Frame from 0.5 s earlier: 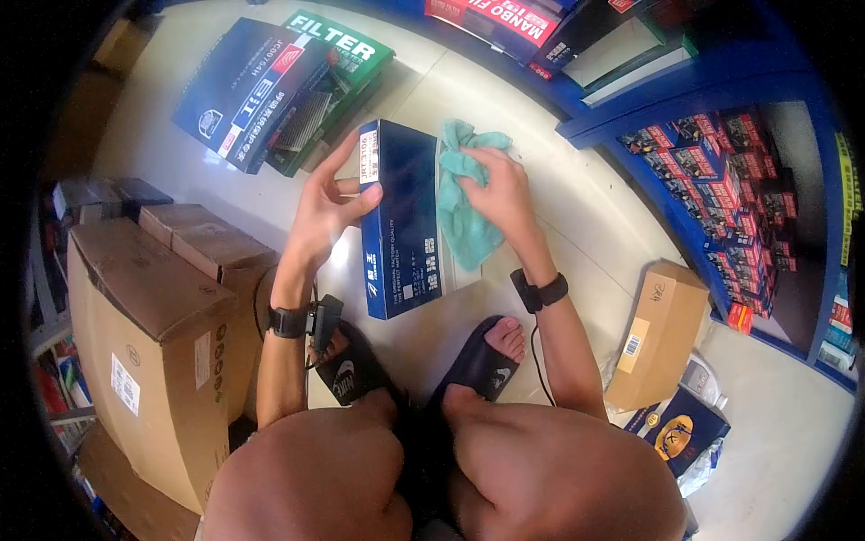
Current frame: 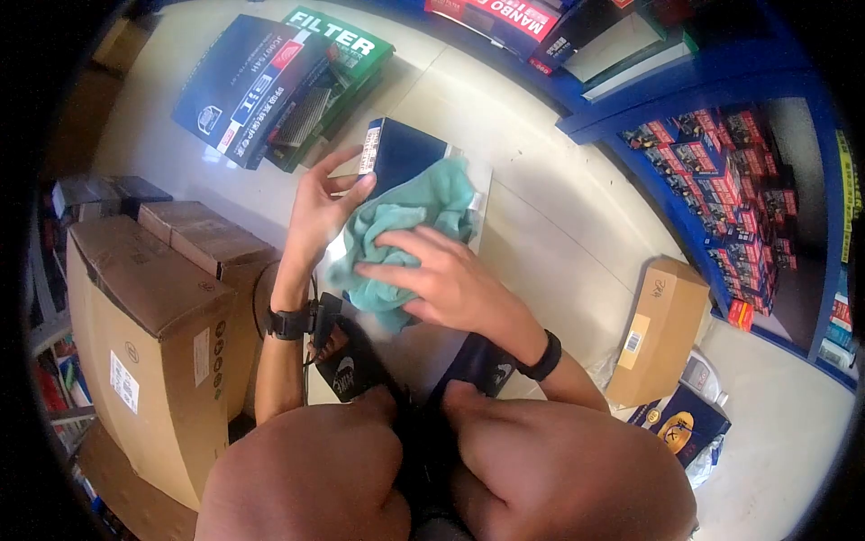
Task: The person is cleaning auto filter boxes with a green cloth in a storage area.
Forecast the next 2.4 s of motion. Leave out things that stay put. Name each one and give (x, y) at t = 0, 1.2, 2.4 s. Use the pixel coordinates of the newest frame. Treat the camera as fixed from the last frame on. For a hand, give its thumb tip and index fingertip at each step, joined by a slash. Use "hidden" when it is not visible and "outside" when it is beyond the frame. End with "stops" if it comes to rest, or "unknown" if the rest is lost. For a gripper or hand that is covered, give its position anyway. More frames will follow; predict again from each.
blue and white filter box: (409, 207) (409, 224) (411, 225)
green cleaning cloth: (404, 238) (403, 254) (469, 212)
left hand: (373, 173)/(362, 142) (365, 204)/(350, 177) (362, 199)/(341, 178)
right hand: (406, 294)/(362, 265) (392, 303)/(356, 287) (473, 207)/(449, 177)

